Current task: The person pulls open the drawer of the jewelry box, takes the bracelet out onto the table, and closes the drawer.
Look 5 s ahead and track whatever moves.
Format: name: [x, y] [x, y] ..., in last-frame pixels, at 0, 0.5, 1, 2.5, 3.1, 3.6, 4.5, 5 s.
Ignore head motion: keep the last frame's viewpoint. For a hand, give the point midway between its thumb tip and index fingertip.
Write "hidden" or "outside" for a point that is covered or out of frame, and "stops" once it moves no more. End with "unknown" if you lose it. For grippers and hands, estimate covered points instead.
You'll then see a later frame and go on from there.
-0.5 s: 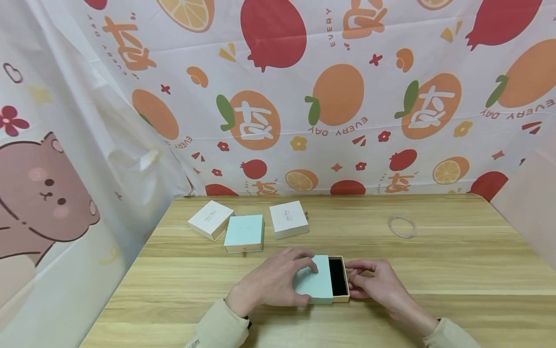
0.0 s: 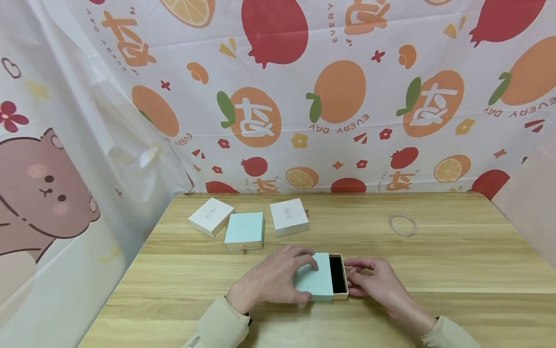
right hand: [333, 272] [331, 271] [329, 272] [323, 273] [321, 273] stops

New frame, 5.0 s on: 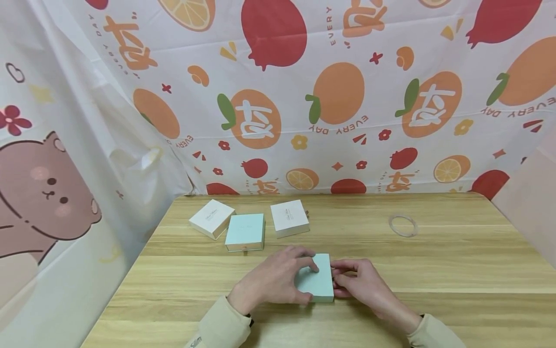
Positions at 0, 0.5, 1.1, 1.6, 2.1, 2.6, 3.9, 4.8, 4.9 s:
mint green jewelry box: [317, 277] [320, 274] [337, 261] [338, 259] [352, 242] [360, 230] [371, 223] stops
left hand: [299, 287] [304, 282] [321, 269] [320, 271] [334, 253] [343, 239] [358, 231] [326, 231] [316, 233]
right hand: [318, 274] [339, 273] [356, 269] [361, 270] [366, 273] [367, 273] [374, 270] stops

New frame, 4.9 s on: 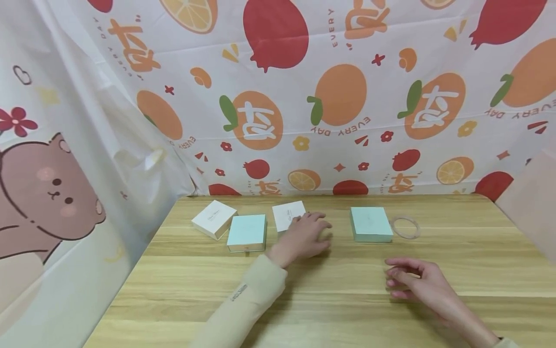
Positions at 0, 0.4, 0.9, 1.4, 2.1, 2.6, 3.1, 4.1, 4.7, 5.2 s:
white jewelry box: [289, 216] [291, 217] [291, 238] [292, 252] [296, 258] [296, 259] [295, 276] [295, 282] stops
left hand: [317, 234] [298, 241] [295, 268] [291, 281] [282, 266] [282, 268] [280, 285] [281, 291] stops
right hand: [375, 269] [375, 271] [370, 270] [365, 273] [359, 276] [353, 279] [332, 285] [295, 281] stops

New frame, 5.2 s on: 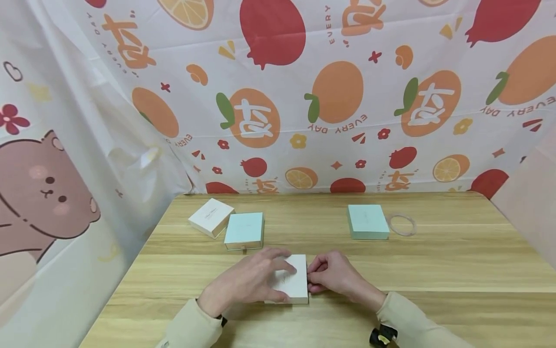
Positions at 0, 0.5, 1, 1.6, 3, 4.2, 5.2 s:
right hand: [292, 278] [292, 277] [294, 277] [295, 277] [299, 277] [303, 277] [306, 278]

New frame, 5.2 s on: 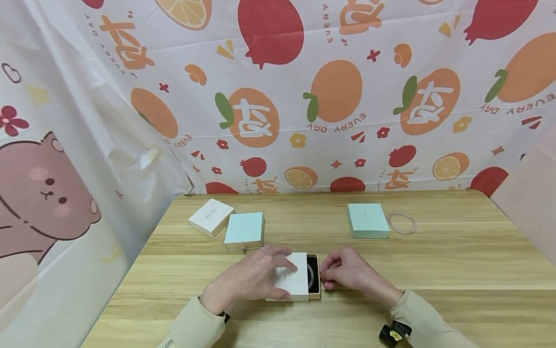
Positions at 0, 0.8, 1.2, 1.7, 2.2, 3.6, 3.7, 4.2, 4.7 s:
right hand: [306, 277] [309, 277] [310, 277] [310, 277] [312, 279] [317, 277] stops

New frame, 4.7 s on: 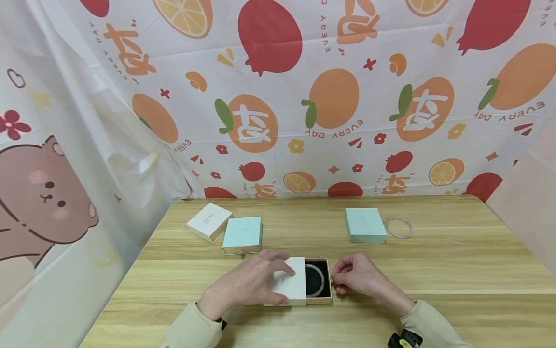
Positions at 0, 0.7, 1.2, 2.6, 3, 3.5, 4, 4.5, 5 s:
silver bangle bracelet: [314, 280] [314, 280] [314, 280] [314, 280] [314, 280] [314, 280] [314, 280] [320, 278] [323, 274]
right hand: [319, 282] [321, 282] [322, 281] [326, 281] [327, 281] [330, 277] [317, 272] [317, 273] [319, 265]

